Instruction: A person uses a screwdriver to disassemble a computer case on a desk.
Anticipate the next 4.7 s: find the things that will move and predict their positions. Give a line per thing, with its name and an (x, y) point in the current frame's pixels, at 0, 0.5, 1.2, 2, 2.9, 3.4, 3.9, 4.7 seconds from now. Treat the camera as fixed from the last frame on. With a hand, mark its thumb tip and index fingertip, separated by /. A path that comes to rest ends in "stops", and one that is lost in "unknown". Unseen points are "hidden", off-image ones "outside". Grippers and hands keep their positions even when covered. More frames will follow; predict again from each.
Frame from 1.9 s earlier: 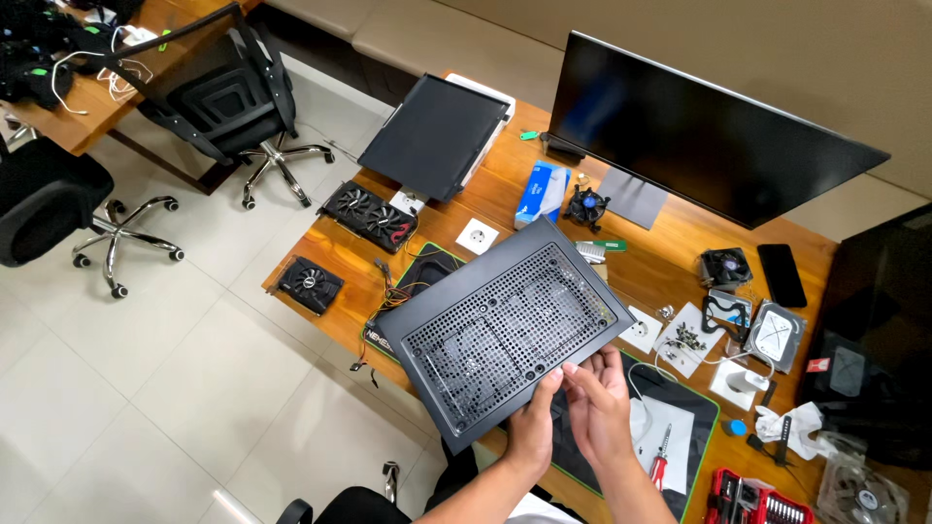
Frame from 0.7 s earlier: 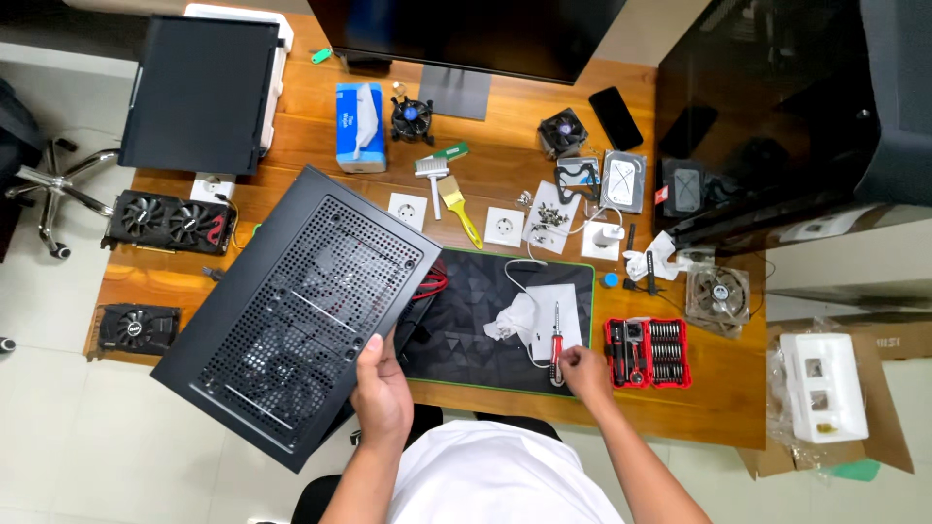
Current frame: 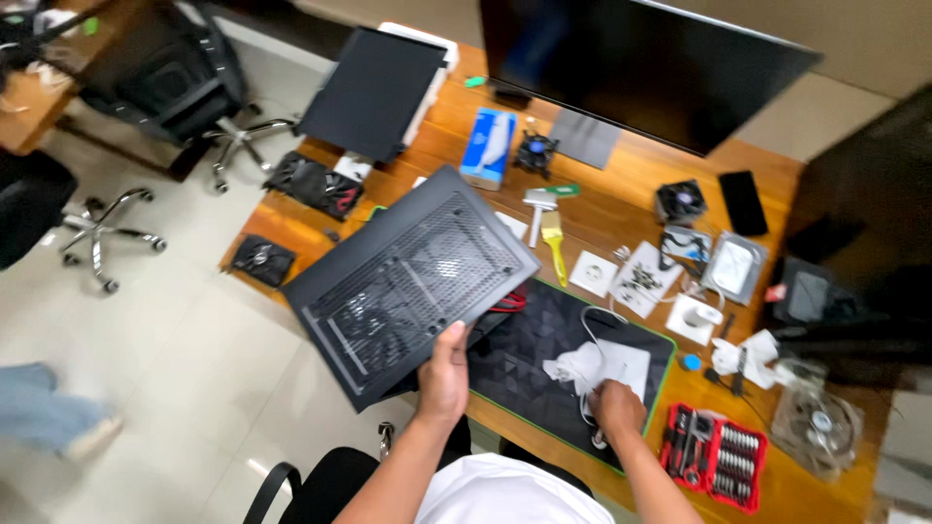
black computer case with mesh top: (412, 287) (414, 284) (412, 289) (406, 291) (416, 292) (449, 292) (477, 292) (445, 292)
left hand: (458, 325)/(439, 293) (460, 325)/(459, 301) (452, 323)/(461, 296) (457, 325)/(461, 295) (465, 327)/(471, 299) (507, 331)/(502, 310) (528, 350)/(529, 333) (500, 334)/(498, 314)
right hand: (592, 395)/(598, 400) (588, 349)/(590, 344) (425, 326)/(422, 319) (427, 326)/(428, 325) (439, 324)/(440, 325) (451, 321)/(449, 330) (460, 326)/(463, 339) (442, 324)/(439, 321)

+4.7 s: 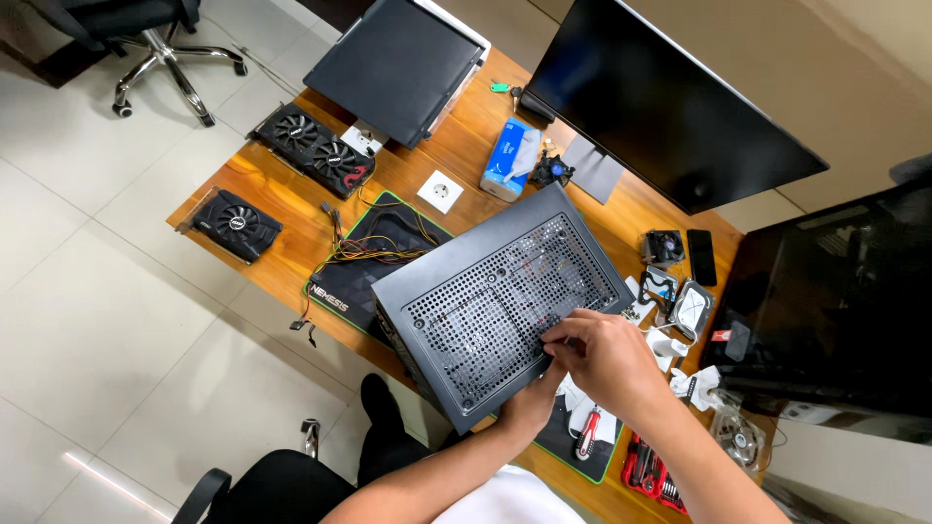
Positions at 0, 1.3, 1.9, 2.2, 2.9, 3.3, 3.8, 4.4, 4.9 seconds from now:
black computer case with mesh top: (502, 306) (499, 307) (497, 308) (495, 309) (483, 307) (485, 305) (499, 305) stops
left hand: (561, 356)/(559, 337) (565, 360)/(543, 330) (559, 359)/(549, 334) (559, 365)/(541, 337) (544, 364)/(534, 343) (544, 361)/(533, 339) (564, 352)/(560, 325) (567, 352)/(558, 321) (558, 360)/(552, 335)
right hand: (550, 347)/(543, 344) (544, 346)/(566, 359) (547, 343)/(559, 350) (548, 339)/(570, 359) (557, 346)/(566, 363) (548, 342)/(563, 351) (547, 341)/(557, 345) (554, 338)/(560, 340) (556, 347)/(554, 349)

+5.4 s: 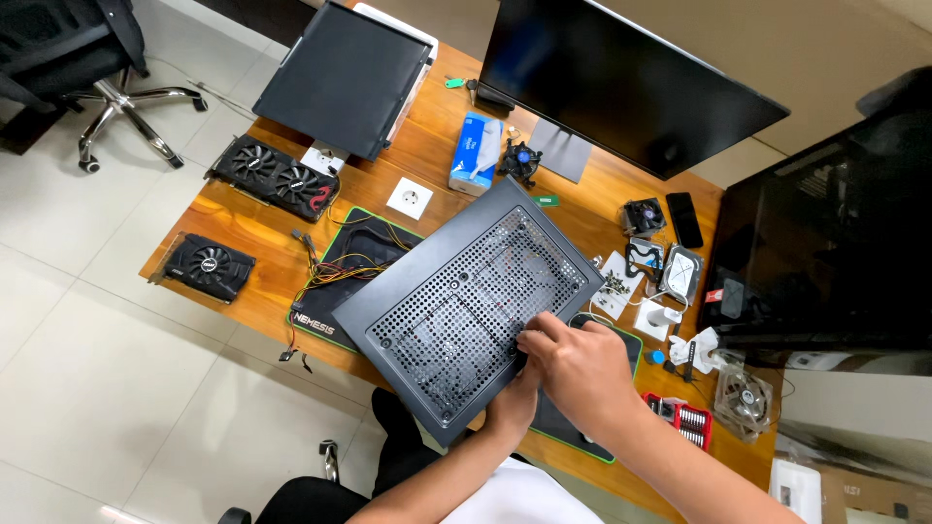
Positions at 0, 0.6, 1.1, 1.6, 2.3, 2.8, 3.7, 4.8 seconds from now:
black computer case with mesh top: (469, 309) (464, 307) (462, 306) (460, 304) (451, 303) (474, 305) (475, 306) (471, 313)
red-handled screwdriver: (592, 422) (592, 422) (592, 422) (592, 422) (592, 422) (596, 403) (649, 359) (581, 341)
left hand: (531, 360)/(524, 338) (535, 356)/(522, 333) (521, 357)/(515, 337) (517, 355)/(512, 335) (523, 347)/(493, 330) (529, 345)/(514, 313) (538, 348)/(520, 322) (536, 349)/(525, 320)
right hand: (540, 348)/(528, 348) (522, 346)/(523, 342) (515, 343)/(546, 357) (523, 336)/(533, 345) (648, 389)/(653, 400) (593, 410)/(607, 411) (680, 384)/(659, 347) (632, 379)/(588, 325)

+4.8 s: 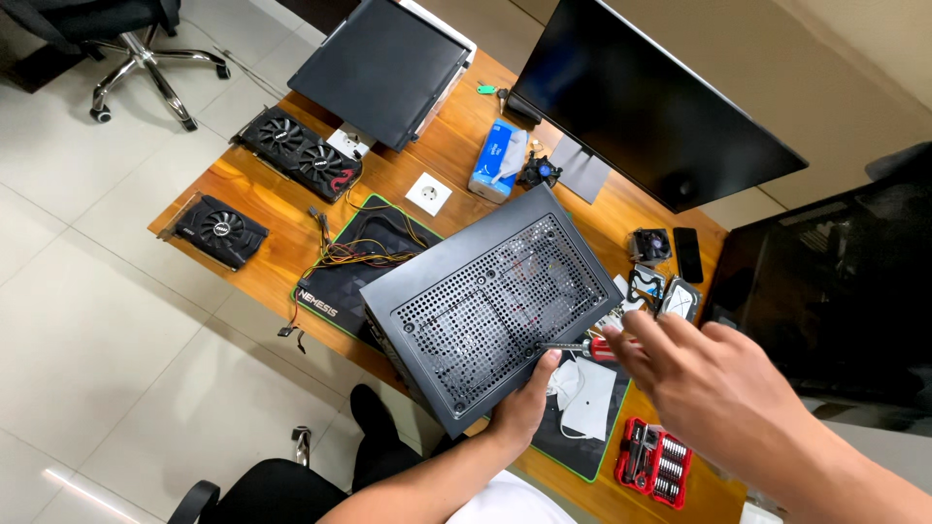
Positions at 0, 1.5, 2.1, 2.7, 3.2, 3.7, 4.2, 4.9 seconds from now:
left hand: (554, 352)/(542, 324) (557, 352)/(552, 328) (557, 353)/(547, 328) (556, 353)/(556, 332) (557, 353)/(558, 333) (556, 353)/(558, 333) (557, 354)/(563, 337) (559, 354)/(563, 339)
right hand: (650, 391)/(614, 333) (624, 376)/(597, 329) (599, 374)/(597, 336) (594, 389)/(598, 336) (583, 390)/(614, 352) (590, 390)/(625, 347) (584, 362)/(650, 378) (650, 374)/(596, 328)

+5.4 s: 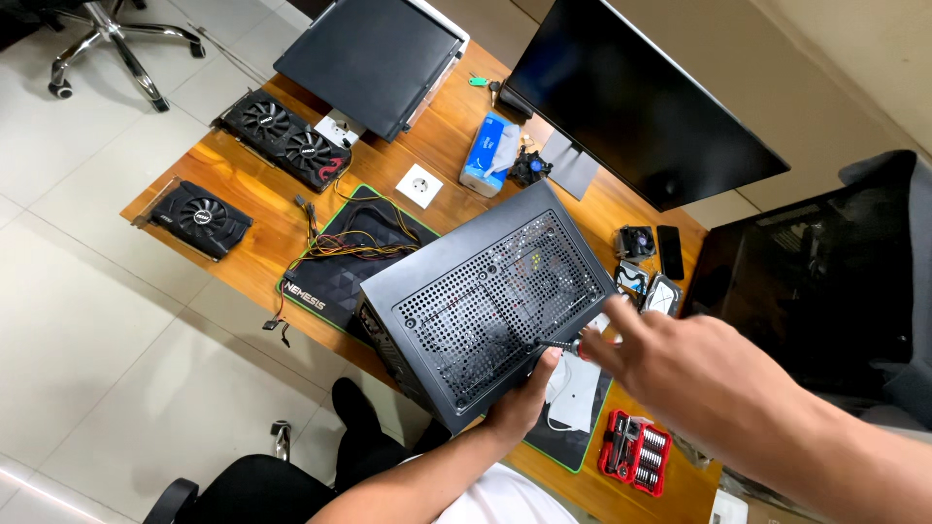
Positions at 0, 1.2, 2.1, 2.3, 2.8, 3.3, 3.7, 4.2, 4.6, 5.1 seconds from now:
red-handled screwdriver: (581, 348) (589, 347) (579, 346) (579, 344) (583, 345) (589, 346) (574, 346) (575, 345) (571, 349) (689, 335)
left hand: (553, 349)/(554, 329) (555, 349)/(547, 322) (553, 348)/(561, 337) (554, 347)/(552, 326) (552, 347)/(562, 334) (552, 347)/(558, 331) (553, 350)/(551, 327) (554, 348)/(557, 330) (552, 348)/(550, 330) (546, 346)/(506, 316)
right hand: (622, 393)/(604, 332) (623, 384)/(599, 322) (626, 377)/(588, 342) (585, 364)/(610, 347) (612, 379)/(601, 343) (584, 363)/(629, 361) (619, 366)/(582, 337) (597, 365)/(608, 349) (604, 365)/(609, 362) (690, 357)/(683, 348)

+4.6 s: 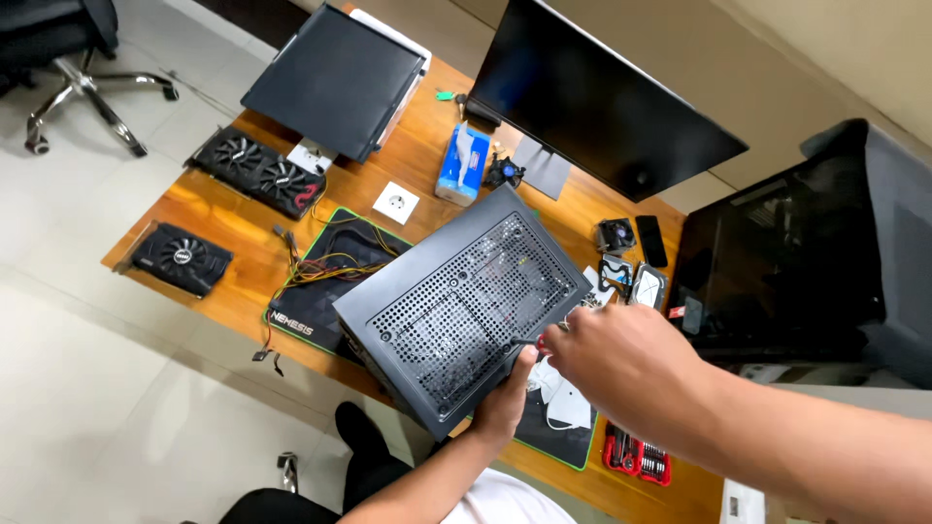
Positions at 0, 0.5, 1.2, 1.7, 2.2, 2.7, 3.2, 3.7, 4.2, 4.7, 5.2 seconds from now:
black computer case with mesh top: (463, 310) (456, 305) (483, 304) (500, 308) (499, 304) (499, 304) (499, 304) (499, 304) (487, 308) (469, 310) (467, 311)
red-handled screwdriver: (542, 345) (658, 319) (588, 411) (566, 395) (596, 406) (608, 408) (621, 406) (646, 379) (639, 328) (602, 257) (546, 215)
left hand: (529, 347)/(529, 329) (526, 345)/(485, 320) (516, 341)/(511, 325) (522, 344)/(514, 325) (584, 427)/(576, 392) (602, 435)/(602, 412) (598, 429)/(599, 411) (601, 418)/(600, 394) (570, 331)/(549, 297) (561, 308)/(546, 275) (562, 309)/(548, 281)
right hand: (575, 357)/(579, 353) (661, 341)/(655, 333) (572, 411)/(573, 411) (557, 397)/(558, 393) (581, 406)/(579, 407) (589, 406)/(590, 404) (599, 405)/(599, 398) (617, 382)/(615, 377) (604, 331)/(603, 328) (568, 266)/(567, 264) (529, 231)/(526, 222)

